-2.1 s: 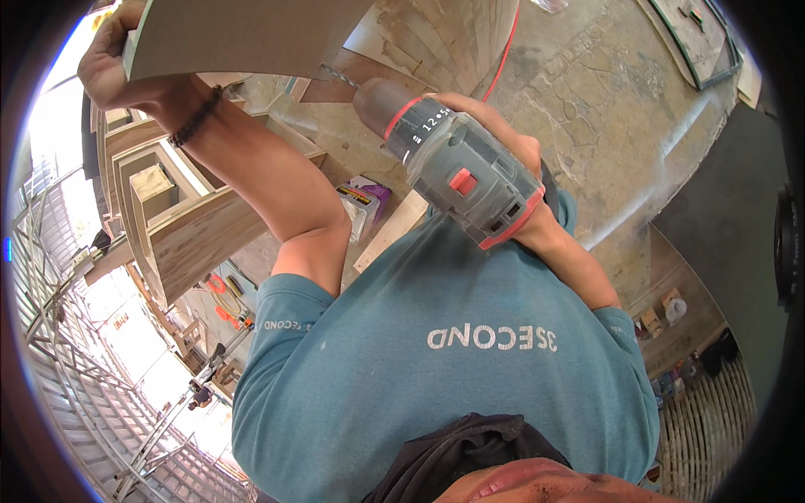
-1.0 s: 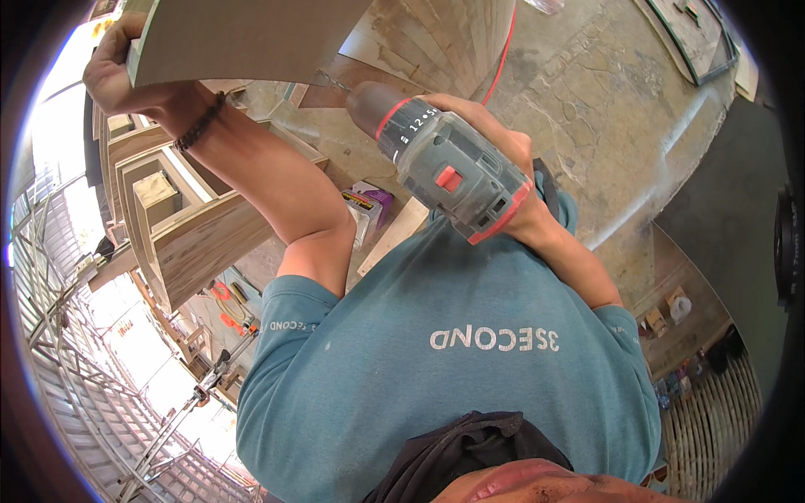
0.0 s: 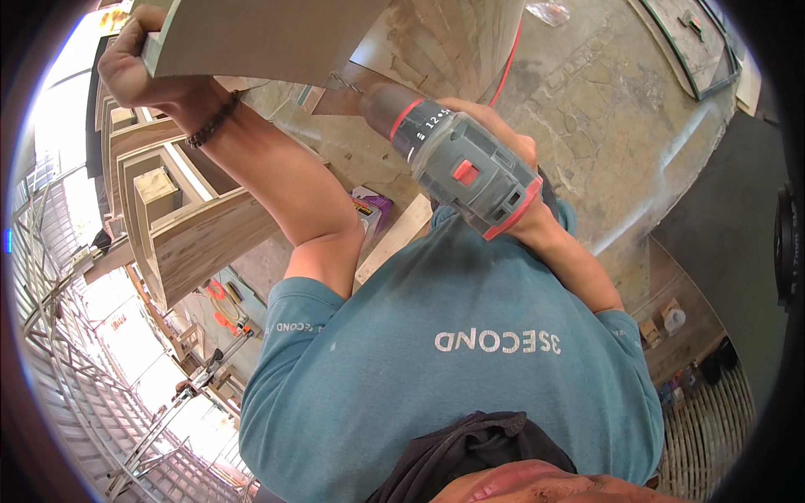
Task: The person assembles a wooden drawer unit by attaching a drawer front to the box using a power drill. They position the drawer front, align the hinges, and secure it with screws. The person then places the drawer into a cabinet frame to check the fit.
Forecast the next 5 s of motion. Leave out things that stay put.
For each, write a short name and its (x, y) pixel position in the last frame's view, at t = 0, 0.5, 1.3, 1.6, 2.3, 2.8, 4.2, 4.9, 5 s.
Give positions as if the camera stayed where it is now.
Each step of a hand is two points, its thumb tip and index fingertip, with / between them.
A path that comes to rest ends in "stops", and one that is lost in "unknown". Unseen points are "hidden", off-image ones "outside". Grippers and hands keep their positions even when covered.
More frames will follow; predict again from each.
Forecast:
gray and red cordless drill: (458, 161) (463, 153) (471, 155) (487, 161) (485, 168) (471, 177) (443, 157) (468, 157) (476, 152)
left hand: (162, 16)/(169, 14) outside/(172, 26) outside (205, 19)/outside (188, 15)/outside (147, 27)/(173, 9) (149, 21)/outside unknown
right hand: (434, 183)/(438, 110) (443, 183)/(445, 111) (446, 193)/(461, 119) (455, 194)/(473, 111) (451, 198)/(464, 121) (437, 200)/(454, 119) (423, 181)/(431, 107) (444, 182)/(451, 114) (447, 180)/(454, 112)

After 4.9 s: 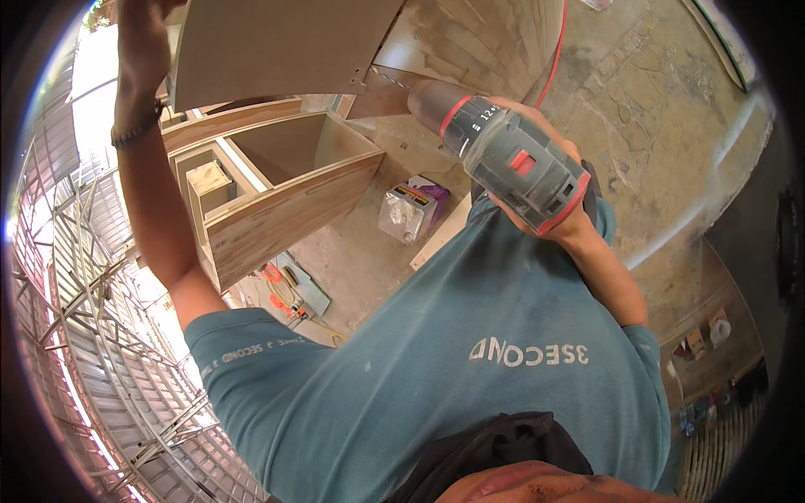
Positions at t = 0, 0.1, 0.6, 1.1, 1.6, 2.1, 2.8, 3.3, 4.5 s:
gray and red cordless drill: (507, 155) (516, 149) (504, 168) (506, 184) (497, 202) (500, 204) (496, 194) (494, 195) (504, 183)
left hand: outside (99, 31)/outside (176, 49)/(126, 83) (149, 47)/(178, 55) (131, 55)/(172, 65) (142, 45)/(176, 58) (137, 52)/(174, 59) (134, 52)/(166, 66) (164, 38)/(166, 57)
right hand: (484, 180)/(487, 110) (487, 179)/(489, 108) (473, 199)/(482, 112) (475, 197)/(480, 123) (473, 202)/(478, 132) (473, 199)/(479, 135) (469, 198)/(477, 125) (469, 197)/(472, 128) (475, 185)/(480, 118)

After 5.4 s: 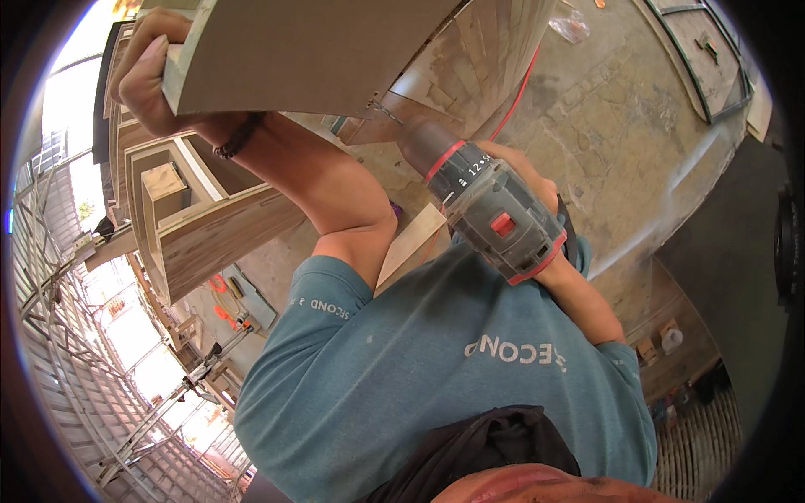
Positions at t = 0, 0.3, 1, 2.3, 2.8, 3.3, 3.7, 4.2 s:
gray and red cordless drill: (488, 204) (488, 196) (516, 167) (535, 105) (531, 87) (529, 76) (529, 61) (521, 110)
left hand: (184, 26)/(157, 48) (189, 20)/(159, 45) outside/(194, 9) (199, 16)/(186, 23) (220, 3)/(175, 20) stops
right hand: (460, 210)/(472, 148) (462, 212)/(472, 148) (490, 194)/(498, 135) (519, 162)/(521, 106) (527, 144)/(518, 91) (533, 134)/(520, 99) (539, 122)/(523, 94) (508, 160)/(503, 97)

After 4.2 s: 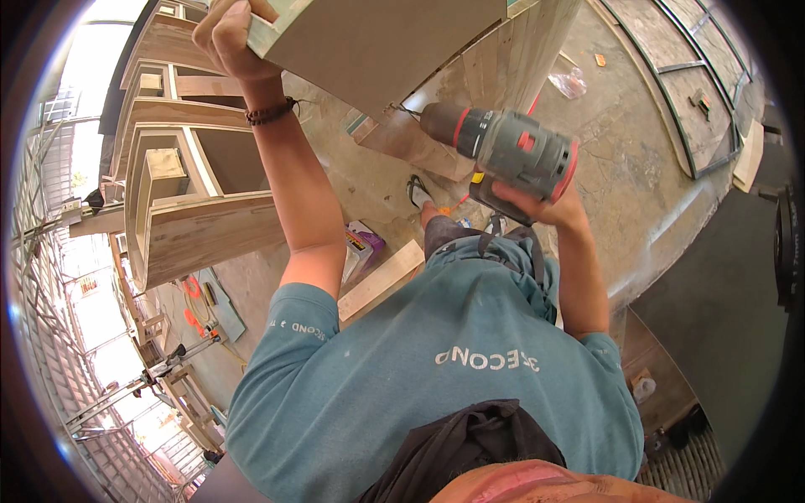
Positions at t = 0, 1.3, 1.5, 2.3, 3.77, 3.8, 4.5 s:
gray and red cordless drill: (509, 148) (427, 216) (454, 203) (490, 166) (417, 220) (419, 221) (398, 212)
left hand: (285, 3)/(245, 8) outside/(268, 1) outside outside outside outside outside
right hand: (494, 192)/(495, 136) (418, 228)/(450, 161) (436, 229)/(469, 155) (462, 213)/(493, 158) (391, 221)/(461, 172) (392, 222)/(465, 172) (381, 208)/(441, 167)

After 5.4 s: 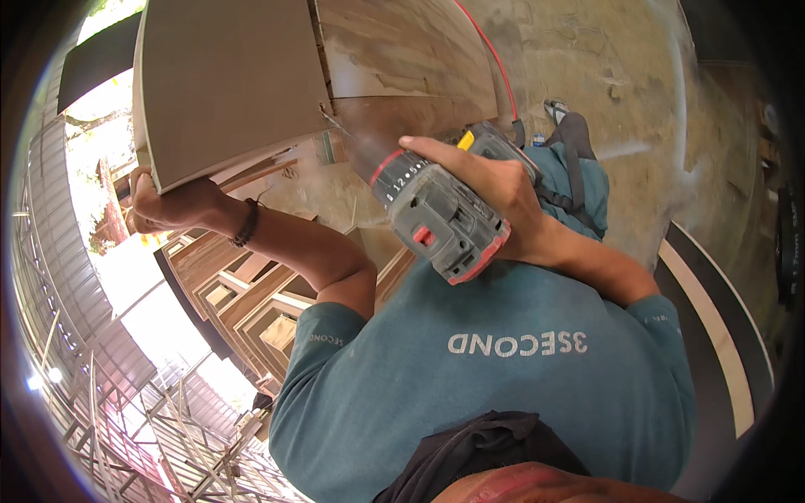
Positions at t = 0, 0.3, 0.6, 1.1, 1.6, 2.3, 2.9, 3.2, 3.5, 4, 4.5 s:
gray and red cordless drill: (435, 209) (430, 208) (420, 214) (408, 199) (425, 192) (425, 193) (468, 164) (471, 101) (468, 68) (436, 28) (418, 49)
left hand: (150, 149)/(153, 178) (157, 152)/(159, 177) (153, 154)/(160, 176) (146, 146)/(170, 181) (158, 151)/(162, 185) (166, 157)/(154, 190) (160, 165)/(171, 199) (157, 161)/(171, 193) (185, 149)/(159, 185) (188, 157)/(183, 191) (175, 177)/(190, 204)
right hand: (428, 221)/(415, 140) (422, 220)/(410, 136) (414, 224)/(402, 145) (405, 208)/(393, 132) (418, 209)/(401, 127) (420, 208)/(400, 125) (449, 191)/(431, 97) (488, 157)/(471, 87) (493, 116)/(460, 83) (482, 69)/(449, 56) (455, 84)/(430, 71)

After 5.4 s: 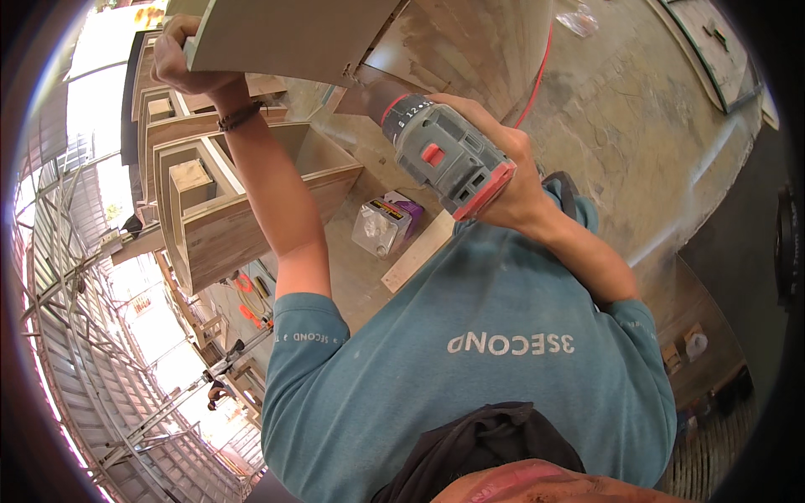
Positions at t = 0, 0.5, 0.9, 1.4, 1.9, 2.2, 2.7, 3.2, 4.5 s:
gray and red cordless drill: (443, 151) (466, 99) (417, 154) (414, 171) (428, 154) (451, 123) (453, 118) (444, 142) (480, 135)
left hand: (228, 14)/(186, 30) (208, 15)/(201, 38) (206, 14)/(194, 29) (234, 7)/(209, 33) (227, 9)/(205, 36) (220, 19)/(174, 33) (225, 14)/(193, 30) (227, 18)/(177, 37) (165, 36)/(189, 54)
right hand: (436, 179)/(433, 102) (455, 152)/(467, 86) (408, 189)/(413, 106) (404, 210)/(414, 118) (416, 192)/(420, 107) (439, 166)/(441, 88) (442, 164)/(443, 93) (432, 175)/(432, 100) (466, 174)/(459, 108)

